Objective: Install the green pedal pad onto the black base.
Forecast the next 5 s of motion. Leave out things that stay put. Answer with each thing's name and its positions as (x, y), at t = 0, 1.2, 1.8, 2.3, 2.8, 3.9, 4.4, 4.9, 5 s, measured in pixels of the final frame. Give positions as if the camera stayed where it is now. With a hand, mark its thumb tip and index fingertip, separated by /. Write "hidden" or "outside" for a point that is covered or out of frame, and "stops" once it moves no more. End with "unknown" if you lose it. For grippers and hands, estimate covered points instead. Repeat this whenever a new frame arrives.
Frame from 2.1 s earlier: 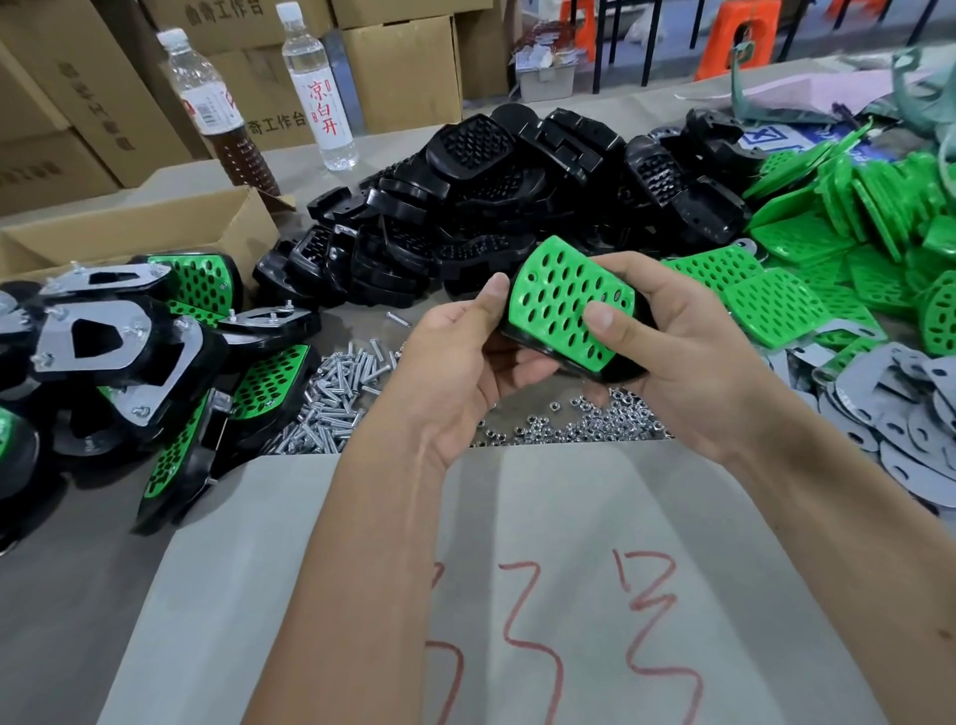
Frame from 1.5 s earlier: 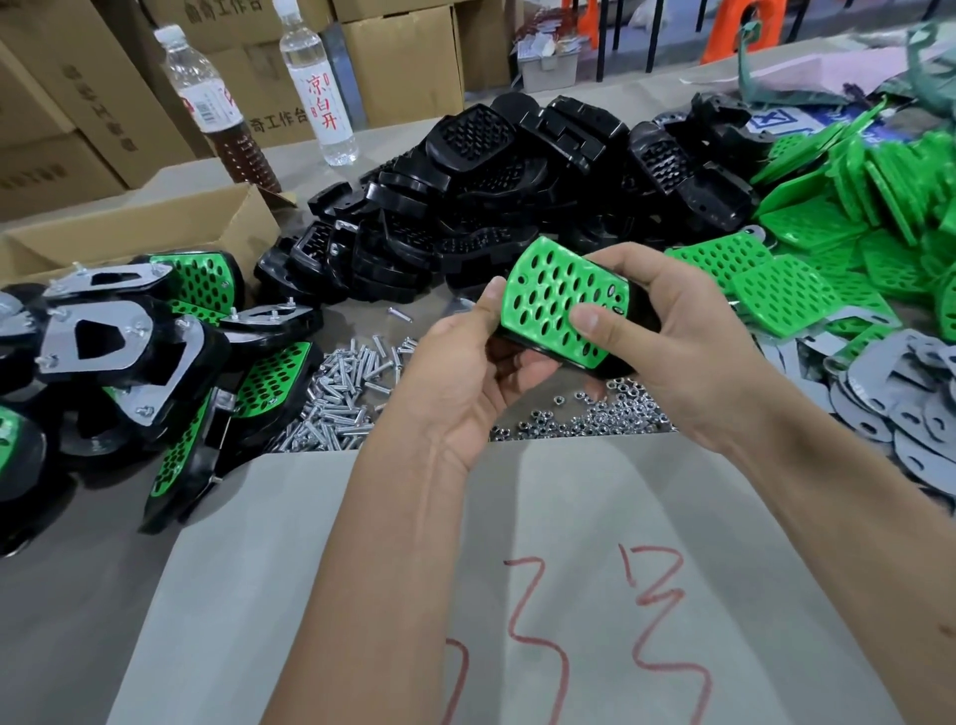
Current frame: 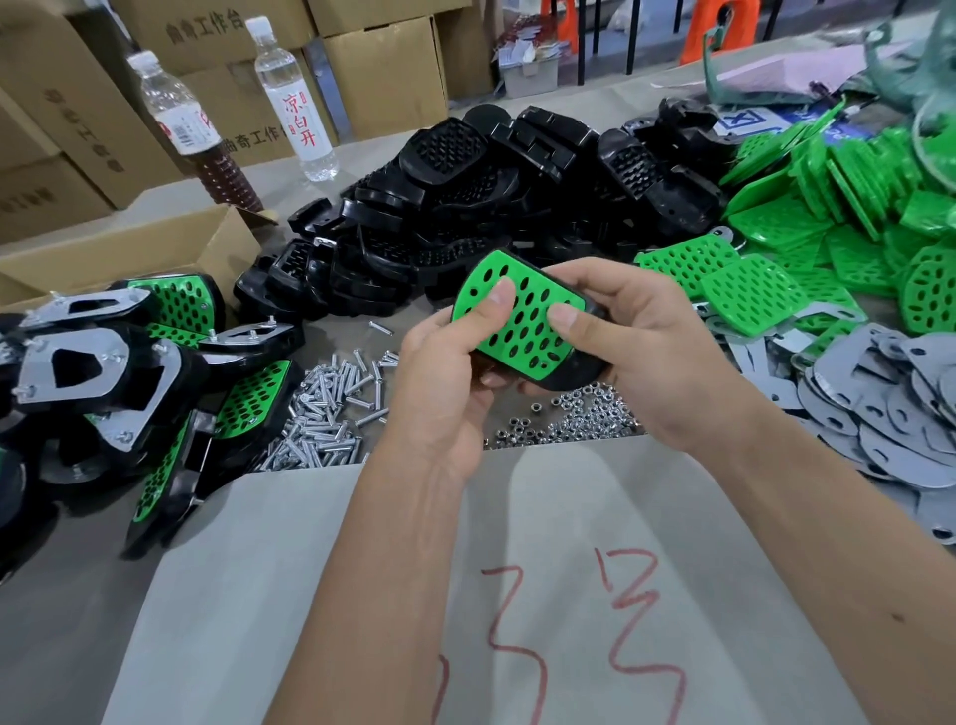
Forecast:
green perforated pedal pad: (517, 315) (545, 311) (545, 327) (538, 330) (544, 311) (550, 323) (526, 338) (537, 314) (546, 293)
black pedal base: (535, 329) (562, 324) (562, 337) (556, 339) (562, 322) (565, 337) (542, 351) (554, 327) (555, 310)
left hand: (515, 293)/(524, 308) (525, 301)/(540, 312) (493, 300)/(519, 316) (482, 300)/(513, 319) (493, 282)/(532, 301) (543, 349)/(554, 338) (506, 349)/(515, 345) (511, 291)/(521, 314) (538, 317)/(530, 311)
right hand: (550, 312)/(528, 292) (563, 313)/(555, 299) (561, 317)/(546, 302) (553, 323)/(546, 312) (558, 303)/(554, 287) (559, 335)/(562, 303) (534, 348)/(555, 319) (539, 324)/(566, 294) (542, 310)/(580, 290)

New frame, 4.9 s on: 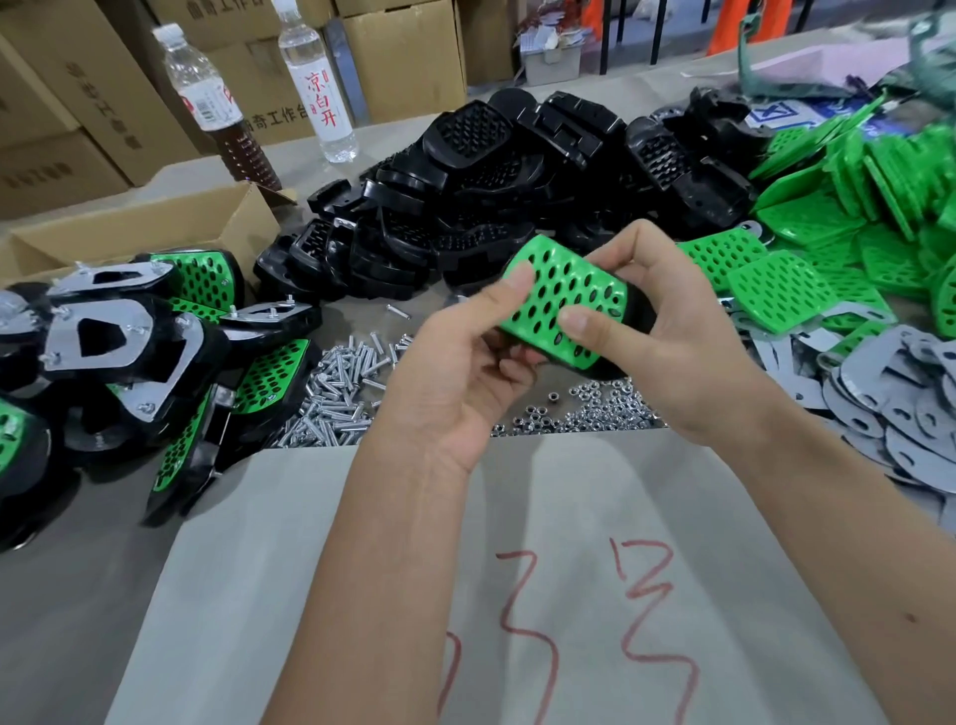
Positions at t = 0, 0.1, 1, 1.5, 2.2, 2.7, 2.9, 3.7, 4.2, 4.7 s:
green perforated pedal pad: (562, 302) (571, 281) (589, 307) (576, 321) (549, 318) (551, 321) (553, 323) (566, 353) (567, 340) (569, 296)
black pedal base: (578, 315) (580, 299) (585, 330) (569, 339) (543, 331) (547, 335) (547, 338) (566, 377) (564, 363) (546, 284)
left hand: (536, 278)/(545, 301) (563, 305)/(554, 298) (566, 311)/(568, 326) (556, 322)/(555, 330) (550, 300)/(548, 322) (560, 302)/(556, 318) (546, 285)/(540, 283) (555, 277)/(559, 317) (533, 283)/(566, 316) (562, 285)/(548, 260)
right hand: (562, 312)/(592, 283) (566, 298)/(605, 280) (600, 299)/(595, 265) (604, 284)/(582, 282) (601, 281)/(563, 278) (597, 278)/(575, 311) (594, 281)/(568, 293) (588, 286)/(565, 290) (590, 280)/(593, 302) (571, 291)/(574, 221)

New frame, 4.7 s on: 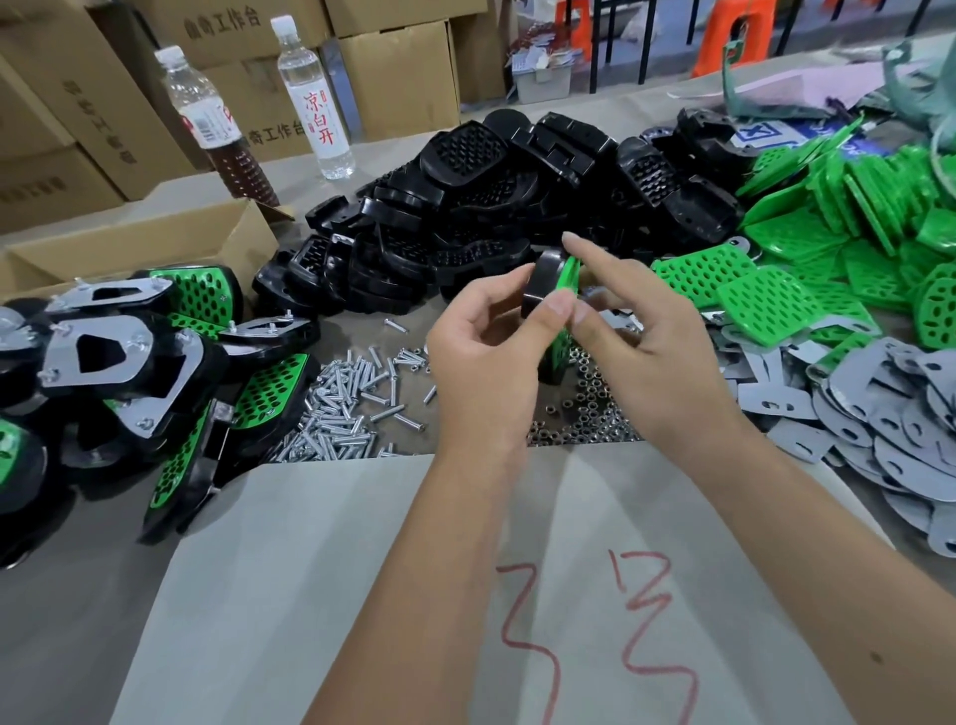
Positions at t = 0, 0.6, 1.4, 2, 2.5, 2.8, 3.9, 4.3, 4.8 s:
green perforated pedal pad: (565, 311) (565, 313) (563, 327) (561, 336) (559, 356) (539, 340) (570, 322) (559, 329) (556, 313)
black pedal base: (542, 299) (534, 318) (542, 327) (567, 353) (565, 372) (548, 355) (580, 334) (573, 345) (565, 331)
left hand: (557, 300)/(544, 276) (519, 313)/(532, 307) (539, 314)/(542, 307) (524, 304)/(546, 305) (541, 309)/(552, 323) (520, 301)/(530, 311) (556, 346)/(548, 335) (541, 339)/(541, 330) (539, 315)/(544, 323)
right hand: (566, 306)/(568, 238) (550, 358)/(555, 264) (532, 374)/(576, 297) (562, 299)/(547, 291) (559, 305)/(550, 306) (557, 309)/(538, 330) (588, 298)/(578, 312) (581, 308)/(569, 345) (579, 294)/(574, 328)

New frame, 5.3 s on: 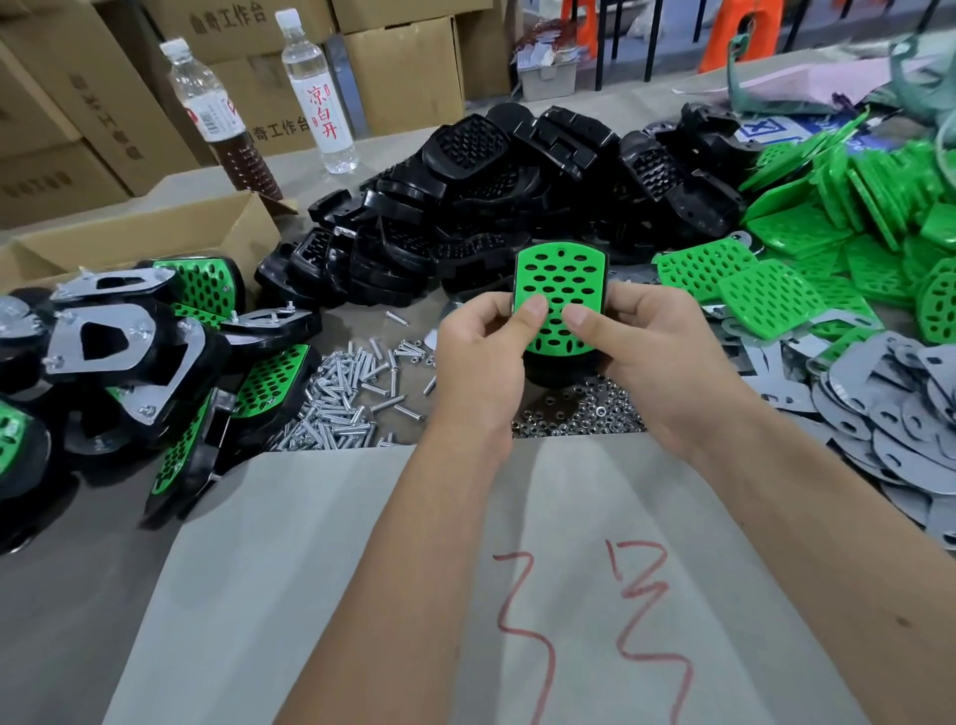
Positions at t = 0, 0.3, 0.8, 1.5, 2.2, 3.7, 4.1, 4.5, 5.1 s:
green perforated pedal pad: (559, 297) (563, 296) (541, 313) (543, 305) (533, 298) (560, 304) (550, 303) (547, 320) (547, 322)
black pedal base: (559, 314) (563, 311) (545, 331) (548, 321) (544, 317) (564, 326) (552, 325) (536, 336) (536, 334)
left hand: (535, 306)/(548, 317) (546, 310)/(551, 314) (545, 312)/(549, 312) (545, 304)/(557, 297) (535, 296)/(548, 295) (529, 311)/(548, 319) (521, 303)/(529, 308) (501, 295)/(513, 295) (528, 309)/(531, 290)
right hand: (569, 313)/(552, 298) (575, 313)/(553, 296) (555, 324)/(562, 325) (566, 319)/(554, 308) (579, 294)/(546, 304) (584, 303)/(544, 298) (570, 317)/(540, 310) (554, 327)/(548, 308) (571, 308)/(550, 308)

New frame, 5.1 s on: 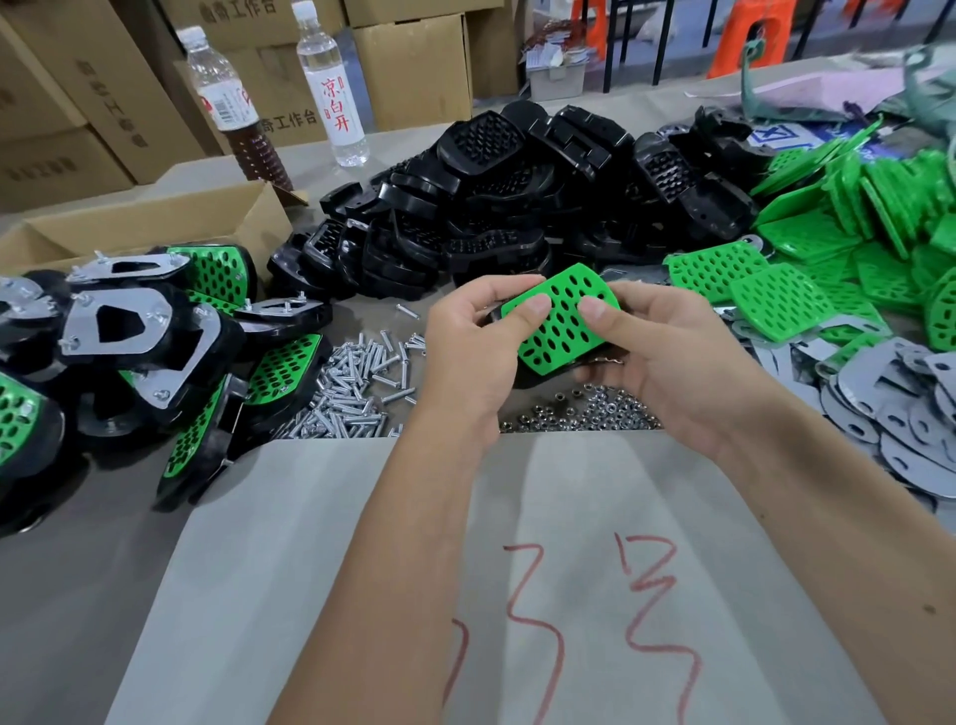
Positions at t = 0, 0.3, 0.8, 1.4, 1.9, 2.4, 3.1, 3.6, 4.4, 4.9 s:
green perforated pedal pad: (560, 318) (568, 313) (555, 314) (689, 269) (712, 284) (682, 297) (609, 295) (616, 288) (617, 280) (580, 308)
black pedal base: (548, 330) (552, 322) (539, 317) (585, 289) (424, 323) stops
black pedal base: (665, 170) (665, 170) (665, 170) (665, 170) (687, 149) (631, 156) (526, 282) (532, 296) (559, 309) (561, 314)
left hand: (542, 305)/(546, 286) (560, 310)/(551, 308) (557, 333)/(536, 315) (490, 256)/(536, 284) (657, 215)/(698, 142) (628, 159)/(604, 159) (546, 328)/(506, 270) (582, 339)/(506, 256) (579, 355)/(551, 283) (565, 332)/(555, 287)
right hand: (586, 304)/(563, 304) (588, 310)/(581, 296) (572, 314)/(596, 299) (677, 260)/(668, 295) (711, 282)/(700, 268) (667, 288)/(649, 284) (608, 295)/(592, 267) (621, 273)/(608, 266) (634, 270)/(643, 230) (582, 306)/(597, 265)

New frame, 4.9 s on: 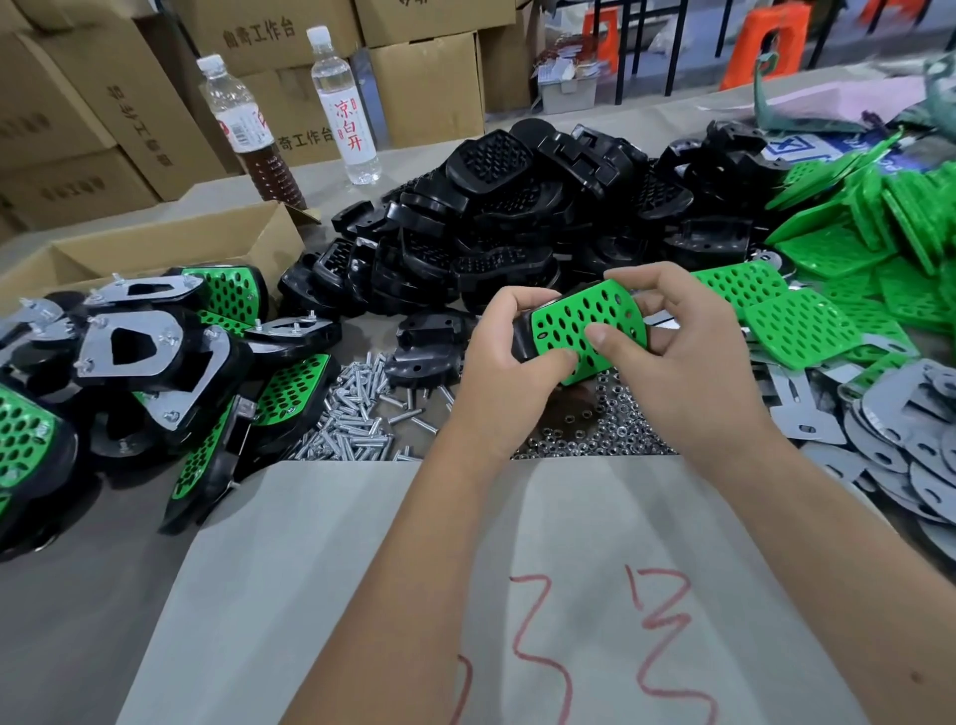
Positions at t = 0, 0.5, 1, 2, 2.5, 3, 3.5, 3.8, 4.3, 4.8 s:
green perforated pedal pad: (589, 329) (591, 335) (584, 330) (581, 338) (575, 336) (584, 350) (585, 354) stops
black pedal base: (569, 335) (572, 342) (566, 337) (568, 345) (560, 345) (577, 358) (573, 362) (573, 359) (577, 363) (576, 367)
left hand: (573, 354)/(562, 308) (578, 339)/(568, 310) (573, 336)/(555, 310) (581, 339)/(578, 335) (576, 332)/(565, 319) (581, 347)/(580, 335) (586, 348)/(584, 338) (580, 347)/(569, 327) (575, 320)/(560, 343) (588, 327)/(580, 337)
right hand: (591, 327)/(605, 285) (595, 331)/(596, 307) (609, 321)/(595, 307) (611, 307)/(594, 313) (605, 310)/(584, 309) (610, 318)/(601, 331) (604, 320)/(591, 322) (592, 327)/(587, 324) (589, 321)/(588, 325) (572, 357)/(581, 338)

